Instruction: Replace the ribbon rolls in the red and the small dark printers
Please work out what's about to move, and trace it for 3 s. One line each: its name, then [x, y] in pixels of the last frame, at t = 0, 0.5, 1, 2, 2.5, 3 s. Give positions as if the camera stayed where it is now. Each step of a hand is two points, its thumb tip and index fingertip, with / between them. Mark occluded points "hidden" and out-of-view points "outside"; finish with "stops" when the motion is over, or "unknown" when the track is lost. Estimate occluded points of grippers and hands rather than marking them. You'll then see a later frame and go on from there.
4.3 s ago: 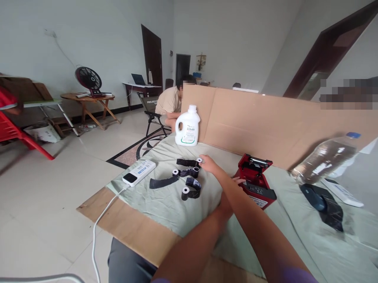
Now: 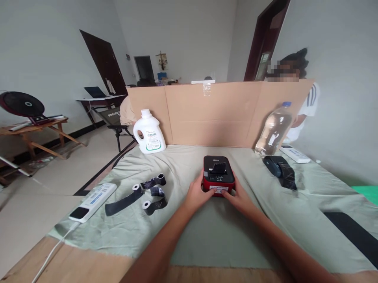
red and black printer: [218, 175] [157, 153] [155, 157] stops
small dark printer: [277, 167] [277, 167] [277, 167] [239, 168] [219, 169] [215, 176]
black ribbon roll: [218, 168] [156, 146] [153, 150] stops
black ribbon roll: [287, 176] [287, 176] [287, 176] hidden hidden [218, 190]
left hand: [214, 189]/[204, 166] [153, 163]/[148, 147] [151, 163]/[145, 151] [227, 239]/[229, 215] stops
right hand: [223, 190]/[228, 169] [161, 164]/[165, 146] unknown

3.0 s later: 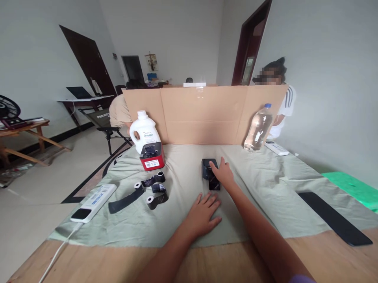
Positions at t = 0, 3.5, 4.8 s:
right hand: [211, 163]/[221, 158] [223, 166]/[221, 164] [219, 166]/[217, 163]

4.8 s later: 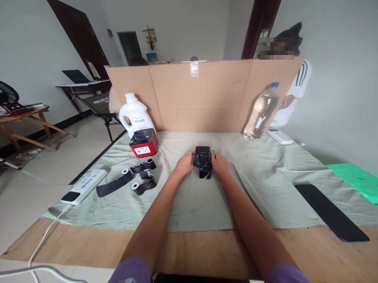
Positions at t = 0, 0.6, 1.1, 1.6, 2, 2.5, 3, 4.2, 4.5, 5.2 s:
black ribbon roll: [204, 165] [204, 165] [204, 165] [205, 167] [205, 166] [204, 167] [203, 166] [204, 160] [191, 141] [137, 143]
left hand: [192, 164]/[196, 156] [191, 163]/[194, 155] [192, 163]/[194, 156] [191, 163]/[194, 156] [191, 164]/[194, 157] [192, 160]/[192, 150] [193, 160]/[194, 148] [200, 151]/[202, 147] [187, 134]/[188, 137] [139, 141]/[135, 138]

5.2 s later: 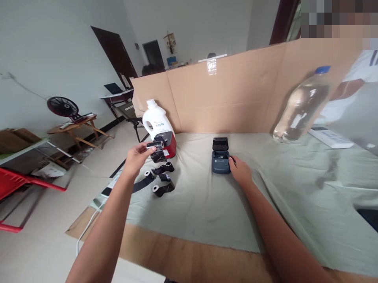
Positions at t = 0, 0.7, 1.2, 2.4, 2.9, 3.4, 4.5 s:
black ribbon roll: [156, 149] [145, 189] stops
black ribbon roll: [162, 188] [162, 188] [162, 188] [188, 154] [214, 164] [220, 162] [221, 165]
left hand: [157, 148]/[154, 144] [148, 186]/[148, 181] [140, 183]/[141, 176] [190, 149]/[190, 148] [218, 156]/[217, 153] [225, 164]/[212, 151] [223, 169]/[221, 164]
right hand: [231, 159]/[229, 158] [231, 159]/[229, 157] [231, 158]/[229, 158] [231, 158]/[229, 158] [230, 154]/[226, 152] [225, 155]/[220, 153] [224, 150]/[219, 150]

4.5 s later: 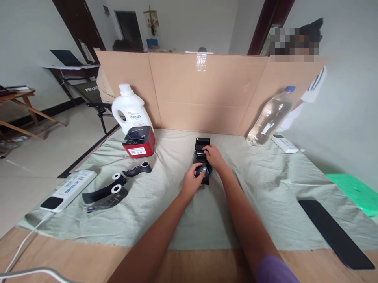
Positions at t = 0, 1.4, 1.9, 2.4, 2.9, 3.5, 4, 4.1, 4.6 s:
small dark printer: [203, 157] [202, 164] [202, 165] [202, 164] [218, 155] [272, 159] stops
black ribbon roll: [202, 166] [202, 171] [202, 171] [202, 168] [220, 159] [274, 163] stops
left hand: [205, 170]/[203, 165] [207, 172]/[206, 172] [206, 172]/[206, 172] [195, 165]/[195, 161] [215, 158]/[212, 154] [272, 159]/[267, 154] [287, 172]/[271, 158] [285, 178]/[270, 161] [120, 140]/[117, 137]
right hand: [206, 151]/[201, 151] [207, 154]/[205, 151] [203, 157]/[203, 149] [205, 156]/[210, 150] [228, 148]/[223, 146] [292, 151]/[279, 150] [286, 149]/[277, 151] [284, 147]/[280, 147] [183, 153]/[183, 146]

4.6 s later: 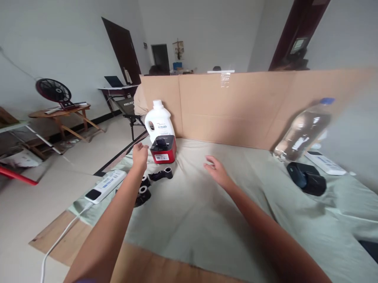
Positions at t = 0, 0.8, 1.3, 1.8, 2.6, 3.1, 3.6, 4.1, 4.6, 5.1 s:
red and black printer: [164, 149] [173, 140] [225, 174] stops
black ribbon roll: [162, 143] [171, 135] [226, 168] stops
left hand: [150, 146]/[148, 143] [167, 142]/[165, 136] [223, 183]/[213, 164] [223, 183]/[213, 164] [221, 184]/[212, 165] [222, 184]/[215, 170] [220, 185]/[215, 171] [220, 188]/[218, 174] [210, 175]/[217, 172] [210, 179]/[217, 175]
right hand: [205, 163]/[205, 156] [174, 150]/[186, 134] [228, 187]/[242, 168] [228, 188]/[243, 170] [226, 190]/[244, 170] unknown

